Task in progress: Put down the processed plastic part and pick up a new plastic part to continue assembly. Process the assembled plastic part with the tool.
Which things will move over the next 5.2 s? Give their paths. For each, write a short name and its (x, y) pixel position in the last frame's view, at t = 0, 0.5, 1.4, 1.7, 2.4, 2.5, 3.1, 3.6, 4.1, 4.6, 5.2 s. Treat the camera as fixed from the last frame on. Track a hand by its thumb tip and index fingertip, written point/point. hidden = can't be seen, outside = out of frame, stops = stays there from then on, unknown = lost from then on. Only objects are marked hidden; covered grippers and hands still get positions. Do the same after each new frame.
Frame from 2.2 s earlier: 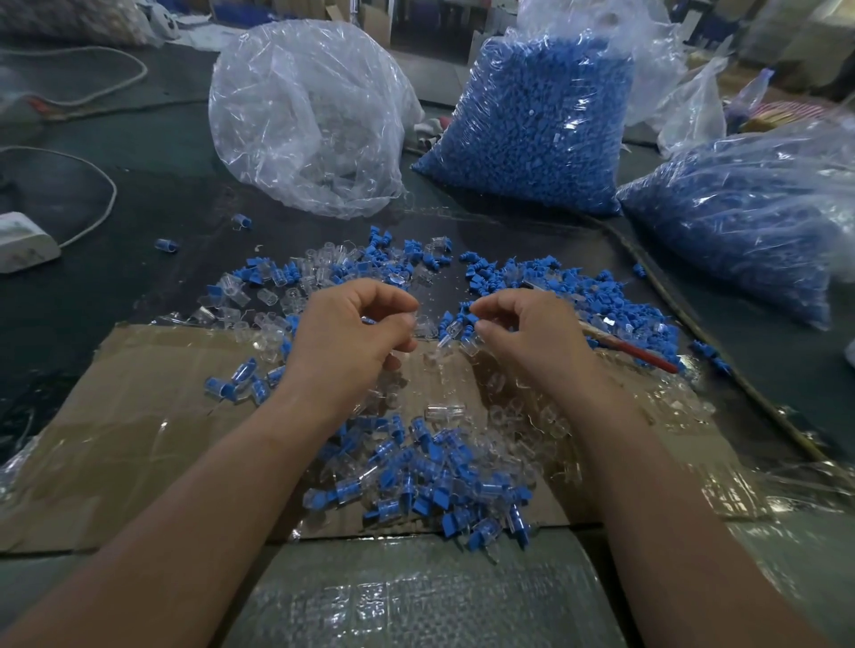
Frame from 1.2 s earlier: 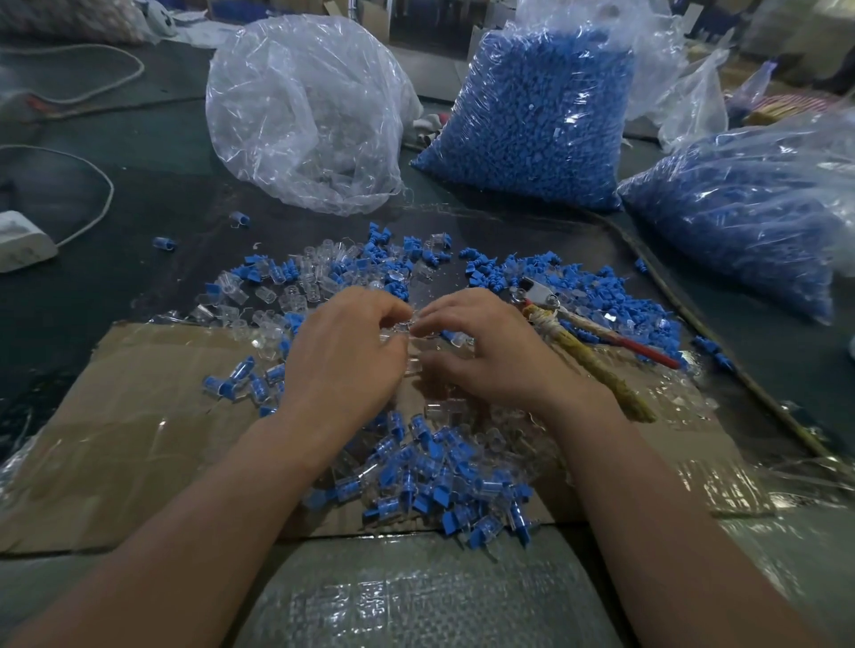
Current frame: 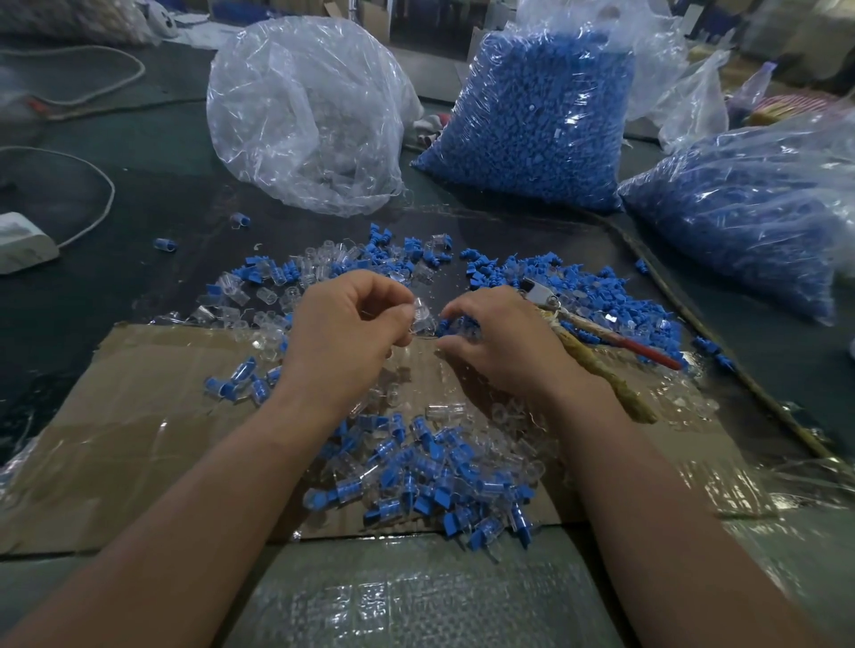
pliers with red and yellow handles: (584, 335) (584, 335) (584, 335) (584, 335) (584, 335) (584, 335) (584, 335) (584, 335) (584, 335) (556, 315) (558, 292)
small blue plastic plug: hidden hidden hidden (446, 295) (426, 308) (429, 310) (430, 309) (436, 312) (431, 321) (429, 318) (425, 312)
left hand: (413, 306)/(420, 302) (415, 309)/(421, 303) (418, 309)/(424, 305) (415, 303)/(419, 303) (419, 309)/(426, 302) (427, 314)/(434, 306) (436, 317)/(433, 309) (429, 323)/(430, 312) (428, 332)/(426, 325) (424, 324)/(420, 318) (419, 319)/(418, 315)
right hand: (433, 332)/(437, 312) (438, 327)/(442, 318) (447, 318)/(449, 317) (443, 294)/(447, 290) (413, 321)/(426, 310) (415, 325)/(428, 314) (421, 325)/(410, 291) (433, 323)/(428, 278) (426, 331)/(418, 292) (528, 343)/(564, 289) (570, 331)/(565, 290)

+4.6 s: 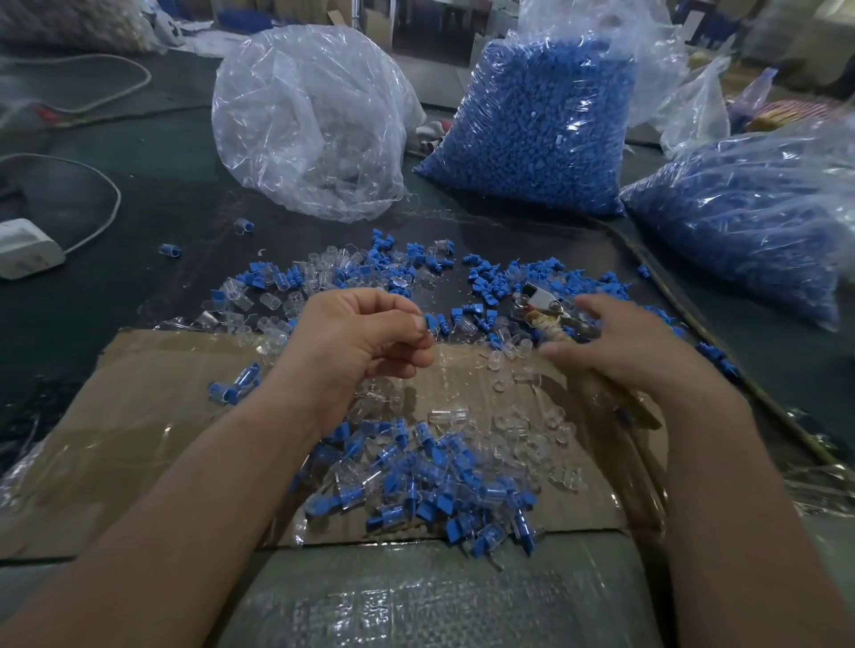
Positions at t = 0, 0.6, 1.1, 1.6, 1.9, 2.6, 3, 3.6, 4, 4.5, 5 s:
pliers with red and yellow handles: (558, 321) (560, 297) (471, 309) (466, 313) (462, 316) (465, 315) (524, 302) (541, 329) (542, 334) (584, 339) (584, 339)
small blue plastic plug: (432, 323) (427, 318) (395, 282) (396, 281) (396, 285) (394, 279) (471, 393) (496, 443) hidden hidden hidden
small clear plastic cap: (425, 329) (422, 324) (393, 290) (395, 289) (396, 292) (394, 287) (465, 387) (484, 451) hidden hidden hidden
left hand: (426, 330)/(423, 324) (421, 325)/(420, 321) (392, 293)/(393, 285) (399, 293)/(397, 284) (400, 294)/(397, 286) (394, 288)/(391, 282) (470, 390)/(484, 384) (482, 393)/(484, 398) (393, 285)/(398, 290) stops
right hand: (530, 349)/(566, 294) (572, 336)/(567, 295) (494, 337)/(469, 287) (482, 347)/(462, 307) (474, 345)/(456, 314) (483, 344)/(457, 309) (504, 336)/(527, 301) (519, 353)/(545, 316) (506, 359)/(547, 312) (456, 299)/(451, 262) (435, 325)/(428, 316)

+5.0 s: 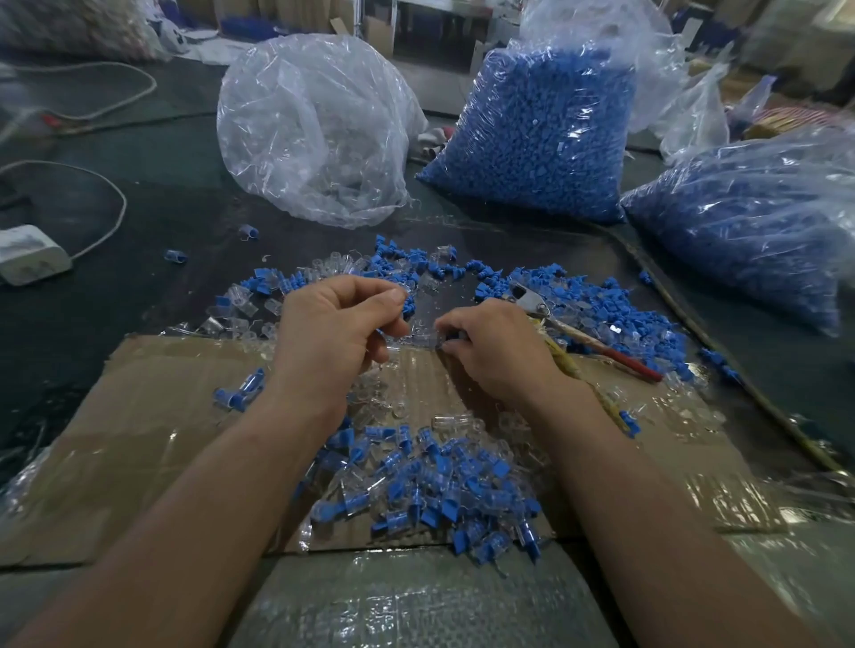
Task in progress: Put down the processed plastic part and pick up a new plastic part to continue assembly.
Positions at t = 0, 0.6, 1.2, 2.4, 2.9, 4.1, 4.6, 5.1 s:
small blue plastic plug: hidden hidden hidden (451, 329) (470, 310) (433, 328) (439, 328) (443, 330)
left hand: (401, 291)/(406, 296) (409, 313)/(415, 310) (406, 315)/(414, 316) (414, 322)/(417, 316) (422, 331)/(419, 322) (426, 334)/(431, 327) (433, 327)/(432, 328) (438, 339)/(439, 332)
right hand: (438, 331)/(432, 322) (457, 324)/(453, 320) (462, 333)/(454, 307) (447, 329)/(448, 309) (463, 315)/(466, 298) (417, 341)/(433, 321) (433, 347)/(427, 310) (438, 342)/(433, 296)

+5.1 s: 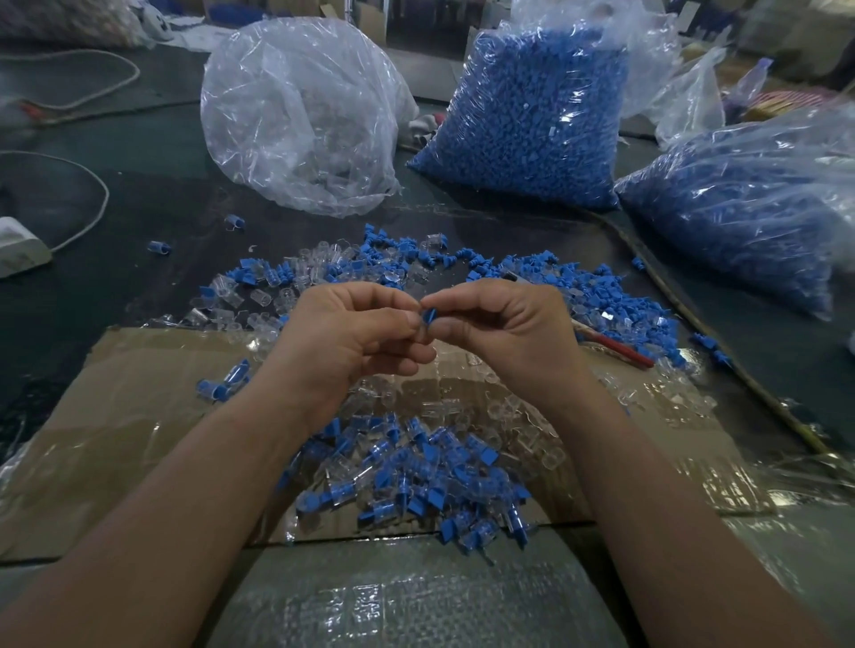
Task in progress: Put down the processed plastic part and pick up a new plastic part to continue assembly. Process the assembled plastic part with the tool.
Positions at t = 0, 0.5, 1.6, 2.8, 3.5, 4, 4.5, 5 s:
pliers with red and yellow handles: (590, 339) (590, 339) (539, 316) (473, 300) (458, 313) (454, 314) (524, 299) (536, 321)
small blue plastic plug: (429, 317) (433, 317) (425, 320) (391, 277) (391, 279) (387, 281) (443, 331) hidden
small clear plastic cap: (422, 321) (426, 321) (418, 325) (390, 285) (391, 287) (387, 289) (436, 326) hidden
left hand: (423, 326)/(425, 319) (425, 336)/(426, 319) (423, 327)/(418, 323) (389, 288)/(389, 283) (392, 287)/(390, 284) (383, 289)/(383, 285) (435, 330)/(441, 319) (478, 395)/(477, 397)
right hand: (424, 329)/(418, 283) (428, 327)/(423, 284) (521, 340)/(558, 301) (489, 331)/(479, 297) (468, 348)/(463, 328) (463, 348)/(469, 339) (503, 332)/(532, 308) (511, 343)/(549, 307)

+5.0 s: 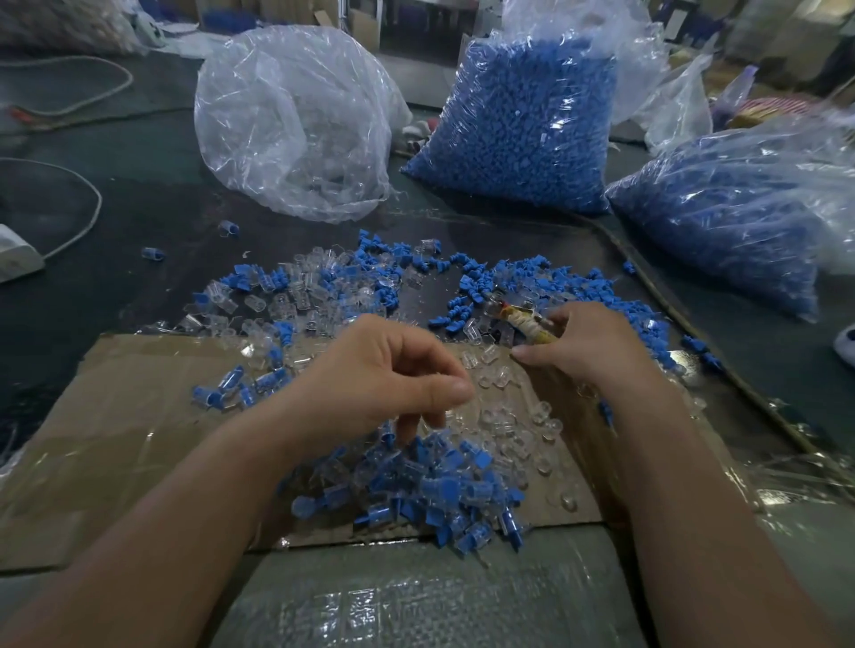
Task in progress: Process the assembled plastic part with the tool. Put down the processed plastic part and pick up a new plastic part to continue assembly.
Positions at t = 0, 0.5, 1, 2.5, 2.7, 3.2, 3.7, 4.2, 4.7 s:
pliers with red and yellow handles: (529, 325) (527, 326) (584, 351) stops
left hand: (471, 399)/(470, 401) (387, 292)/(389, 304) (381, 285)/(383, 296) (424, 339)/(418, 339) (409, 322)/(407, 331) (404, 324)/(399, 330) (415, 328)/(404, 329) (418, 331)/(409, 332) (431, 332)/(422, 332)
right hand: (505, 347)/(542, 311) (496, 346)/(538, 324) (410, 326)/(407, 280) (412, 338)/(399, 306) (421, 336)/(405, 290) (428, 316)/(430, 301) (411, 322)/(425, 316) (412, 332)/(428, 325) (417, 327)/(426, 289)

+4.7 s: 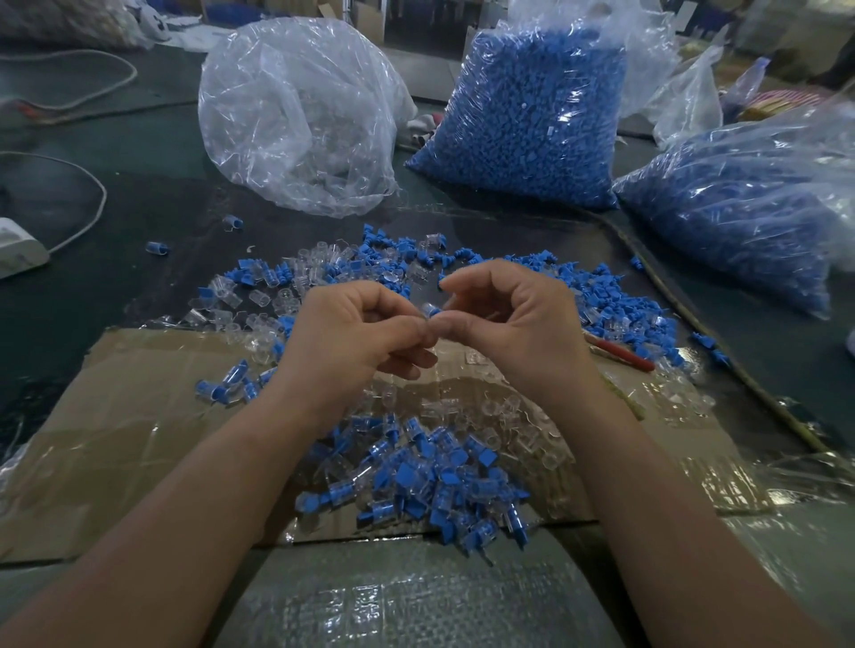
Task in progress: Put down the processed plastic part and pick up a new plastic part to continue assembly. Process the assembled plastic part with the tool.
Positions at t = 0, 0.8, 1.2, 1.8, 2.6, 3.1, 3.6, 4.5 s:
pliers with red and yellow handles: (598, 349) (598, 349) (598, 349) (598, 349) (540, 321) (497, 285) (455, 307) (461, 310)
small blue plastic plug: (434, 311) (428, 322) (430, 319) (430, 326) (421, 315) (392, 282) (390, 278) (387, 275)
small clear plastic cap: (427, 310) (422, 323) (424, 321) (423, 327) (416, 322) (389, 290) (390, 287) (387, 283)
left hand: (437, 328)/(427, 328) (425, 332)/(422, 324) (427, 336)/(424, 323) (430, 338)/(423, 327) (419, 326)/(414, 321) (392, 294)/(391, 287) (392, 288)/(389, 283) (384, 284)/(383, 281)
right hand: (423, 322)/(432, 284) (420, 345)/(411, 286) (428, 331)/(423, 279) (421, 342)/(416, 294) (532, 353)/(549, 339) (507, 315)/(497, 293) (464, 343)/(463, 312) (475, 341)/(467, 324)

